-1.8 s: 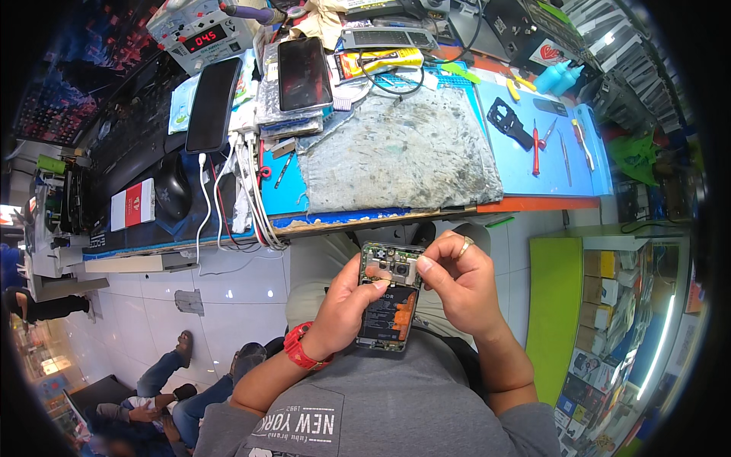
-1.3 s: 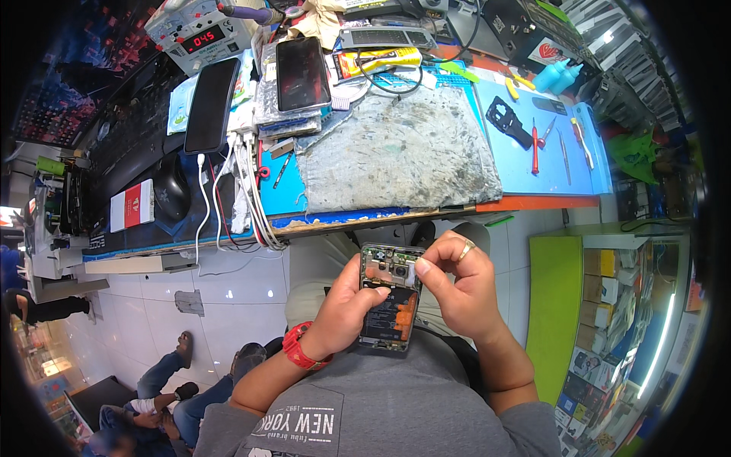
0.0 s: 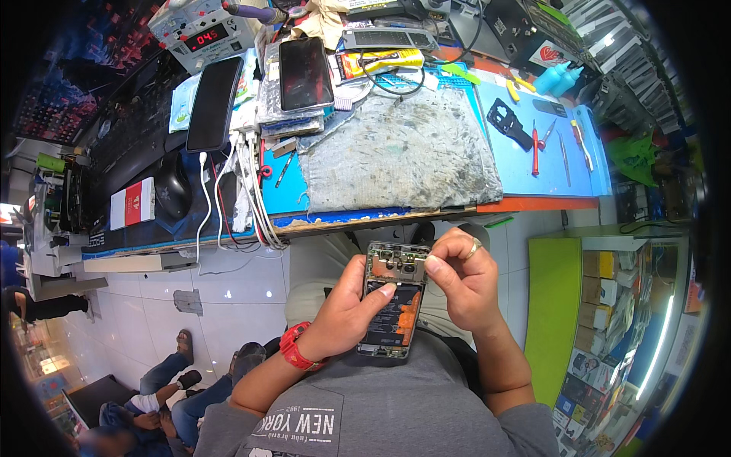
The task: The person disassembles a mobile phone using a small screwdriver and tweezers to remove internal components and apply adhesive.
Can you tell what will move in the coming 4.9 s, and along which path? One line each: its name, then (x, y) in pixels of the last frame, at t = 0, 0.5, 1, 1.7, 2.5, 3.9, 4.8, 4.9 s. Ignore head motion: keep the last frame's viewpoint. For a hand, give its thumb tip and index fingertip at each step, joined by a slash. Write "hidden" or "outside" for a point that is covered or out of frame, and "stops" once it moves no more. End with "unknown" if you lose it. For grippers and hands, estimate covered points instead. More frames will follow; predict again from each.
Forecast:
opened smartphone with exposed battery: (392, 300) (387, 301) (373, 296) (357, 289) (354, 288) (379, 292) (390, 307) (384, 302)
phone motherboard: (399, 264) (443, 242) (593, 141) (550, 76) (483, 46) hidden hidden hidden
left hand: (391, 287)/(393, 266) (387, 286)/(388, 262) (376, 294)/(372, 261) (359, 288)/(354, 255) (355, 288)/(350, 254) (384, 298)/(377, 256) (393, 302)/(394, 267) (387, 300)/(385, 263)
right hand: (428, 261)/(435, 265) (481, 235)/(480, 240) (629, 159)/(617, 149) (580, 82)/(571, 79) (495, 39)/(495, 46) (430, 270)/(433, 260) (431, 278)/(431, 271) (447, 267)/(443, 267)

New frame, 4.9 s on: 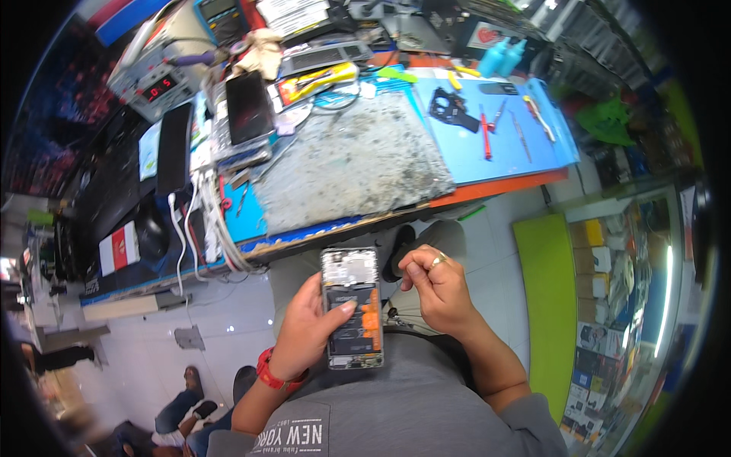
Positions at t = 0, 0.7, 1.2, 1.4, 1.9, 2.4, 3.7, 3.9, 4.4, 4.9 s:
opened smartphone with exposed battery: (353, 308) (344, 295) (345, 294) (350, 298) (355, 306) (357, 306) (349, 311) (350, 311) (350, 309) (344, 298)
light blue squeeze bottle: (493, 58) (497, 55) (486, 58) (411, 200) (381, 254) (380, 254) (548, 125) (549, 123) (551, 124) (555, 122)
left hand: (354, 306)/(350, 271) (346, 297)/(337, 256) (345, 290)/(341, 256) (349, 292)/(349, 258) (357, 298)/(357, 264) (360, 300)/(360, 264) (352, 309)/(350, 275) (353, 310)/(347, 274) (353, 310)/(346, 274) (343, 296)/(336, 263)
right hand: (409, 265)/(405, 266) (480, 55)/(510, 50) (480, 63)/(490, 43) (434, 228)/(427, 180) (423, 277)/(399, 243) (422, 276)/(402, 242) (541, 118)/(558, 116) (539, 119)/(556, 118) stops

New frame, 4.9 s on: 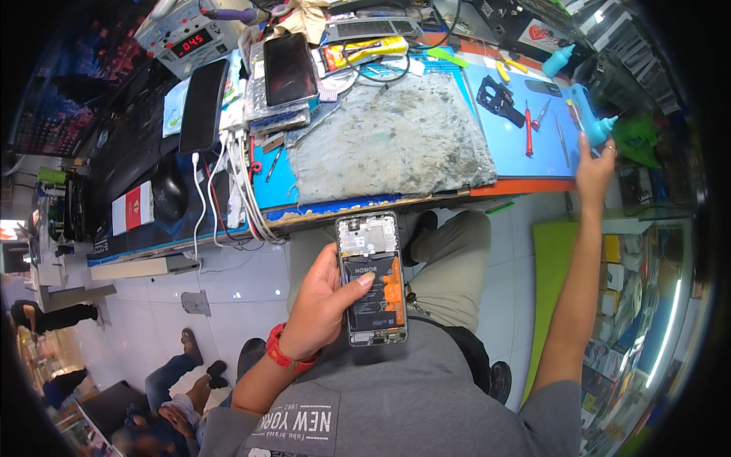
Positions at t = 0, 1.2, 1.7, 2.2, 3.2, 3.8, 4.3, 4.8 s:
left hand: (373, 277)/(368, 241) (380, 280)/(367, 244) (378, 286)/(363, 252) (378, 287)/(362, 253) (376, 293)/(375, 278) (386, 295)/(384, 292) (378, 288)/(383, 286) (377, 283)/(388, 275)
right hand: (582, 132)/(599, 130) (423, 277)/(427, 271) (396, 276)/(399, 273) (396, 277)/(398, 275) (397, 295)/(400, 291) (393, 300)/(399, 293) (403, 294)/(400, 284) (392, 291)/(395, 282)

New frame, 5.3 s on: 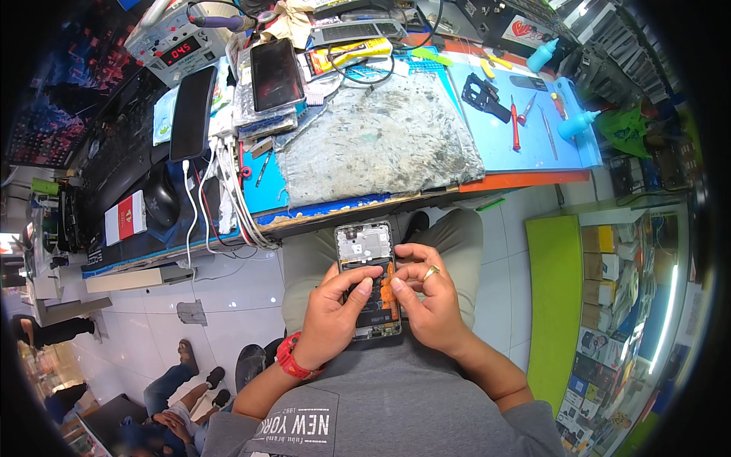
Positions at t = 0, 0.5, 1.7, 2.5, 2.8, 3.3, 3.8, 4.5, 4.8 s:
left hand: (371, 283)/(381, 272) (372, 284)/(382, 271) (364, 290)/(366, 276) (374, 294)/(364, 262) (375, 294)/(363, 256) (371, 295)/(364, 253) (373, 289)/(360, 249) (374, 287)/(365, 269) (374, 287)/(366, 267)
right hand: (394, 284)/(393, 278) (391, 286)/(392, 278) (437, 255)/(426, 260) (388, 280)/(393, 277) (391, 282)/(398, 280) (398, 290)/(405, 290) (394, 284)/(400, 279) (397, 277)/(401, 278) (397, 278)/(400, 283)

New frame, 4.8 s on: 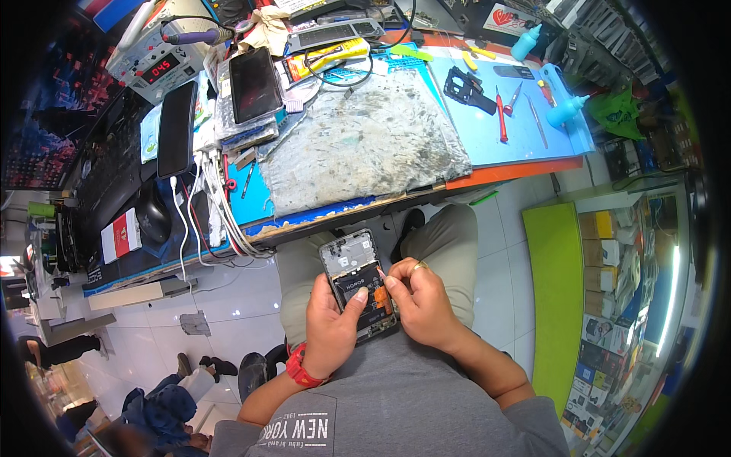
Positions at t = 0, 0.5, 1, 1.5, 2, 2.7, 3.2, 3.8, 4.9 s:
opened smartphone with exposed battery: (359, 284) (354, 279) (359, 274) (354, 278) (344, 269) stops
left hand: (366, 290)/(357, 271) (364, 285)/(354, 261) (370, 294)/(354, 275) (360, 282)/(354, 261) (356, 276)/(342, 252) (365, 287)/(344, 262) (366, 290)/(342, 258) (367, 291)/(344, 258) (365, 287)/(343, 266)

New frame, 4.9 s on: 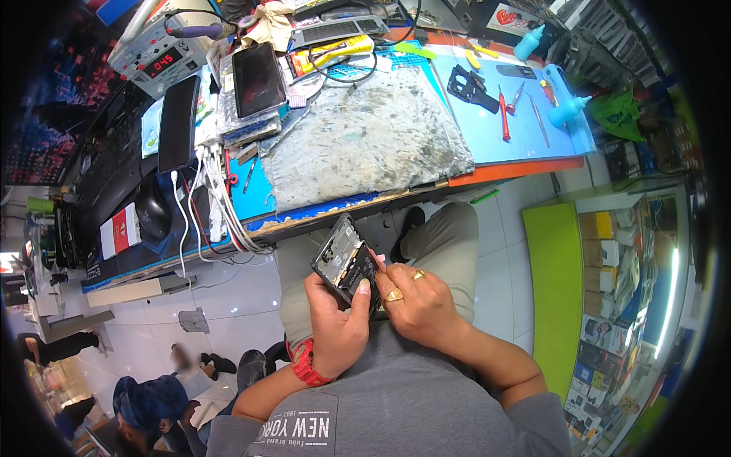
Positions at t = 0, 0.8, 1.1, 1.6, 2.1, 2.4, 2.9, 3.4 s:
opened smartphone with exposed battery: (349, 266) (344, 267) (346, 269) (347, 269) (343, 268) (338, 266) (340, 268) (334, 273)
left hand: (367, 284)/(345, 262) (361, 281)/(340, 253) (364, 283)/(340, 254) (363, 282)/(347, 253) (368, 282)/(365, 255) (367, 282)/(363, 254) (366, 286)/(363, 257) (352, 285)/(355, 259)
right hand: (387, 291)/(385, 276) (381, 288)/(389, 277) (384, 279)/(389, 277) (390, 273)/(388, 275) (377, 279)/(383, 266) (378, 273)/(385, 270) (386, 276)/(390, 272) (413, 254)/(425, 239)

